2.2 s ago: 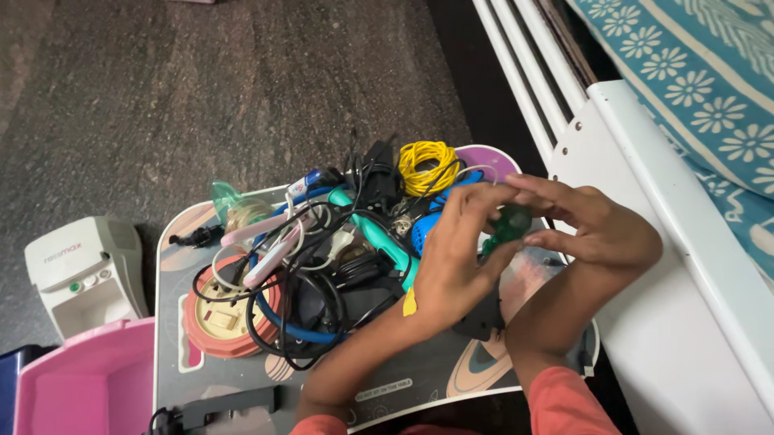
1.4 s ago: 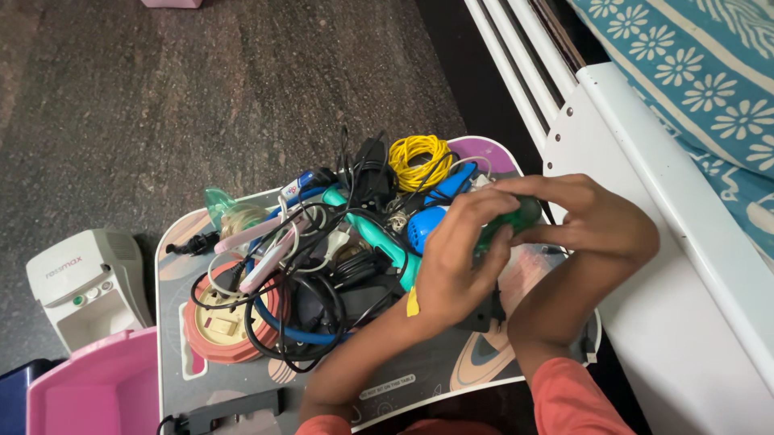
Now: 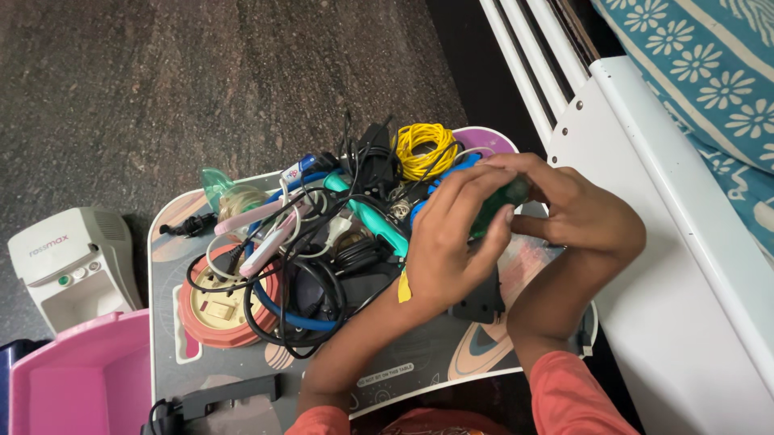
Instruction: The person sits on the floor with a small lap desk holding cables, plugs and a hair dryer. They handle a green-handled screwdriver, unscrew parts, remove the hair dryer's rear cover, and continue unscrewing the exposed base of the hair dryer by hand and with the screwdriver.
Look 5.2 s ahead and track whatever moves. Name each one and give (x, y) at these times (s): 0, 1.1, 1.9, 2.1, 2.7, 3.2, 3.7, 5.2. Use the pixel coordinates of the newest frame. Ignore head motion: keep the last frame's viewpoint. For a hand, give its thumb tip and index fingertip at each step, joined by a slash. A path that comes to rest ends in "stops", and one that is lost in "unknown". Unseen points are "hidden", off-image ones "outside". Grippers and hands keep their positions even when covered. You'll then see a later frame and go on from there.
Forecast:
green-handled screwdriver: (497, 205) (471, 206) (517, 238) (514, 237) (503, 233) (528, 271) (550, 243) (498, 215)
strip of yellow tape: (404, 286) (379, 283) (391, 312) (386, 326) (386, 297) (390, 314) (455, 350) (416, 355)
left hand: (507, 212)/(506, 173) (483, 220)/(477, 184) (526, 259)/(528, 216) (520, 291)/(537, 248) (509, 253)/(510, 213) (523, 295)/(521, 258) (536, 301)/(506, 253) (472, 308)/(444, 273)
right hand: (508, 225)/(490, 161) (478, 238)/(450, 188) (514, 264)/(490, 195) (521, 292)/(506, 220) (504, 258)/(486, 193) (515, 313)/(512, 224) (564, 268)/(561, 197) (510, 209)/(511, 162)

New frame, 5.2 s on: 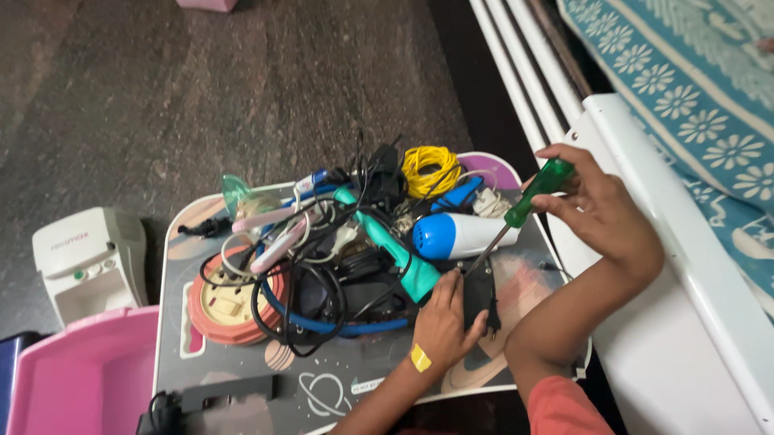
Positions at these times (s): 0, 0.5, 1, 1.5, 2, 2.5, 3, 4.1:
green-handled screwdriver: (525, 207) (525, 204) (517, 198) (479, 220) (508, 214) (463, 197) (436, 218) (440, 215)
strip of yellow tape: (420, 358) (415, 364) (407, 367) (404, 356) (429, 245) (377, 259) (341, 281) (346, 272)
left hand: (485, 315)/(458, 275) (479, 321)/(455, 281) (472, 323)/(449, 284) (468, 318)/(448, 277) (517, 232)/(517, 204) (476, 212)/(456, 193) (452, 234)/(426, 211) (450, 231)/(429, 218)
right hand: (538, 201)/(543, 152) (536, 198)/(546, 147) (529, 182)/(538, 131) (483, 224)/(483, 171) (503, 207)/(495, 174) (406, 281)/(377, 251) (373, 326)/(339, 291) (378, 303)/(348, 274)

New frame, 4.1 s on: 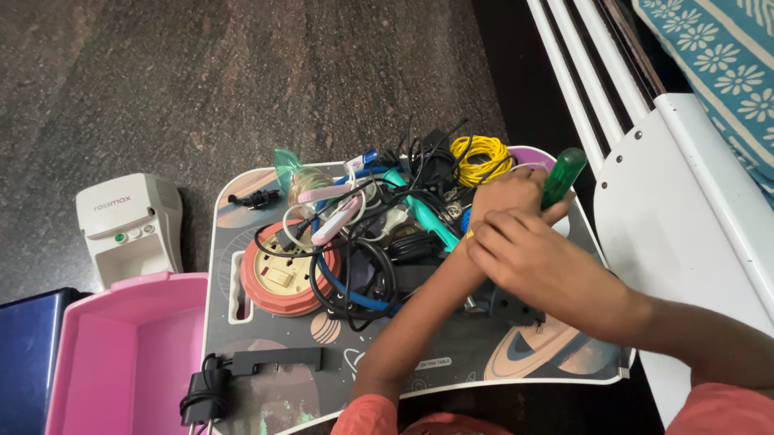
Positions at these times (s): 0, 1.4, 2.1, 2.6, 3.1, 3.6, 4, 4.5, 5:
green-handled screwdriver: (556, 185) (577, 197) (576, 173) (562, 179) (592, 191) (603, 194) (636, 197) (654, 212) (679, 230)
strip of yellow tape: (469, 233) hidden hidden (625, 245) (621, 223) (618, 202) hidden hidden hidden
left hand: (569, 202)/(540, 189) (577, 211)/(558, 192) (579, 194)/(552, 178) (572, 200)/(546, 188) (601, 211)/(580, 189) (618, 212)/(598, 189) (668, 206)/(659, 184) (690, 224)/(700, 200) (716, 240)/(735, 184)
right hand: (504, 267)/(471, 235) (495, 238)/(481, 204) (496, 240)/(489, 216) (638, 246)/(633, 240) (640, 216)/(617, 216) (613, 203)/(622, 186) (635, 164)/(634, 155) (671, 180)/(665, 182) (713, 192)/(679, 182)

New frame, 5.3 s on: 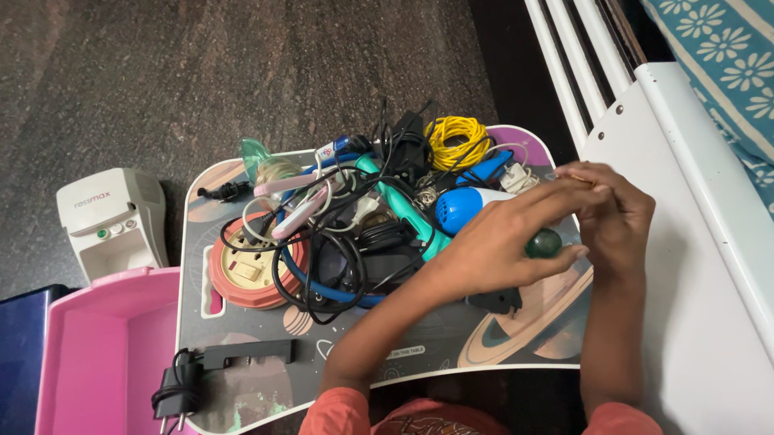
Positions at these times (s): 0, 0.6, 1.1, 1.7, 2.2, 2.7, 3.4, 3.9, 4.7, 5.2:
green-handled screwdriver: (543, 244) (531, 241) (529, 252) (518, 259) (504, 268) (482, 283) (469, 284) (473, 276) (472, 288) (466, 292)
strip of yellow tape: hidden hidden (557, 190) (556, 212) (555, 234) (551, 246) (545, 264) (556, 270) stops
left hand: (578, 257)/(600, 197) (569, 256)/(572, 204) (562, 277)/(580, 241) (554, 285)/(573, 249) (532, 296)/(535, 283) (501, 326)/(532, 306) (481, 324)/(514, 332) (476, 313)/(511, 323) (488, 327)/(527, 323) (478, 335)/(518, 329)
right hand: (604, 189)/(576, 175) (583, 195)/(580, 189) (574, 185)/(575, 184) (587, 242)/(578, 230) (545, 259)/(554, 227) (532, 247)/(539, 231) (542, 268)/(583, 289) (555, 283)/(607, 275) (563, 291)/(552, 262) (567, 310)/(558, 288)

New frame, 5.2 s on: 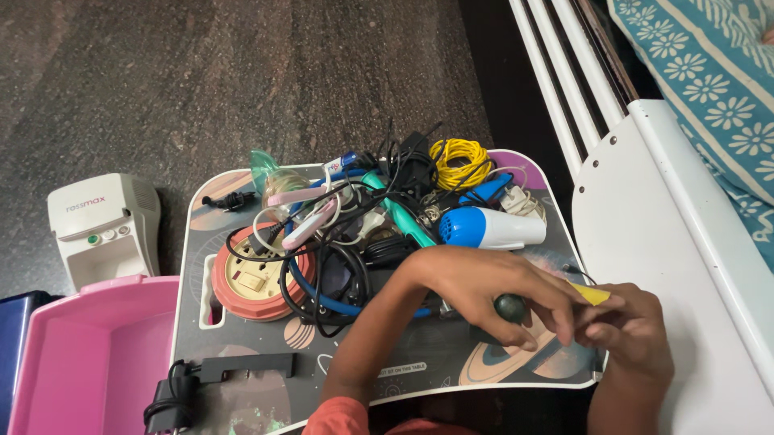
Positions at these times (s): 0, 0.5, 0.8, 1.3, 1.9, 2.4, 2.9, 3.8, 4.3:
green-handled screwdriver: (510, 308) (506, 301) (510, 294) (547, 250) (548, 224) (562, 218) (557, 239) (530, 220) (522, 210)
strip of yellow tape: (591, 294) (578, 269) (573, 247) (549, 180) (530, 156) (534, 169) (531, 170) hidden hidden
left hand: (524, 350)/(563, 344) (517, 338)/(555, 326) (525, 331)/(559, 310) (558, 280)/(572, 164) (550, 209)/(548, 189) (559, 202)/(551, 188) (563, 208)/(552, 194) (558, 203)/(547, 196) (547, 195)/(538, 185)
right hand: (594, 329)/(582, 309) (582, 316)/(579, 307) (580, 332)/(582, 297) (536, 257)/(552, 225) (549, 209)/(545, 173) (560, 212)/(546, 175) (533, 203)/(538, 159) (558, 198)/(550, 176) (549, 195)/(552, 183)

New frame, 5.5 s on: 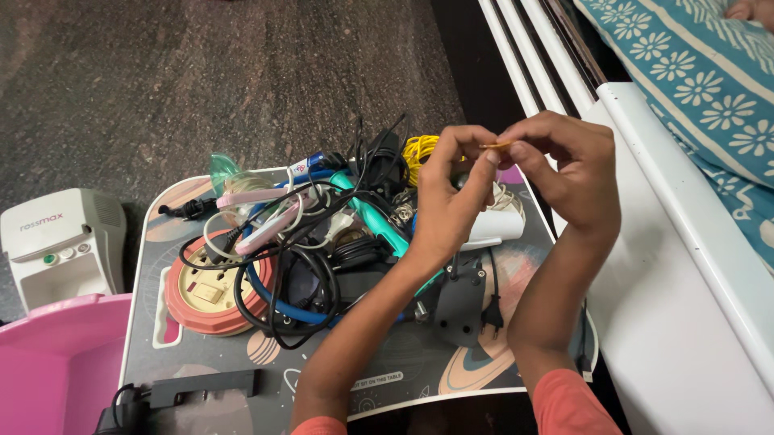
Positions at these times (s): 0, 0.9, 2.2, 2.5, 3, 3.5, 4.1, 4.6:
green-handled screwdriver: (460, 181) (440, 157) hidden hidden hidden hidden hidden hidden
strip of yellow tape: (495, 146) (477, 112) (372, 196) (408, 159) (528, 97) (545, 73) (555, 87) (549, 84)
left hand: (496, 153)/(492, 143) (470, 128)/(460, 129) (367, 215)/(356, 206) (398, 183)/(388, 177) (511, 115)/(495, 114) (539, 95)/(514, 101) (537, 104)/(520, 103) (539, 103)/(518, 109)
right hand: (510, 144)/(509, 136) (385, 281)/(380, 222) outside/(206, 348) (270, 333)/(256, 262) (440, 233)/(435, 219) (464, 212)/(423, 177) (466, 232)/(476, 211) (445, 246)/(446, 202)

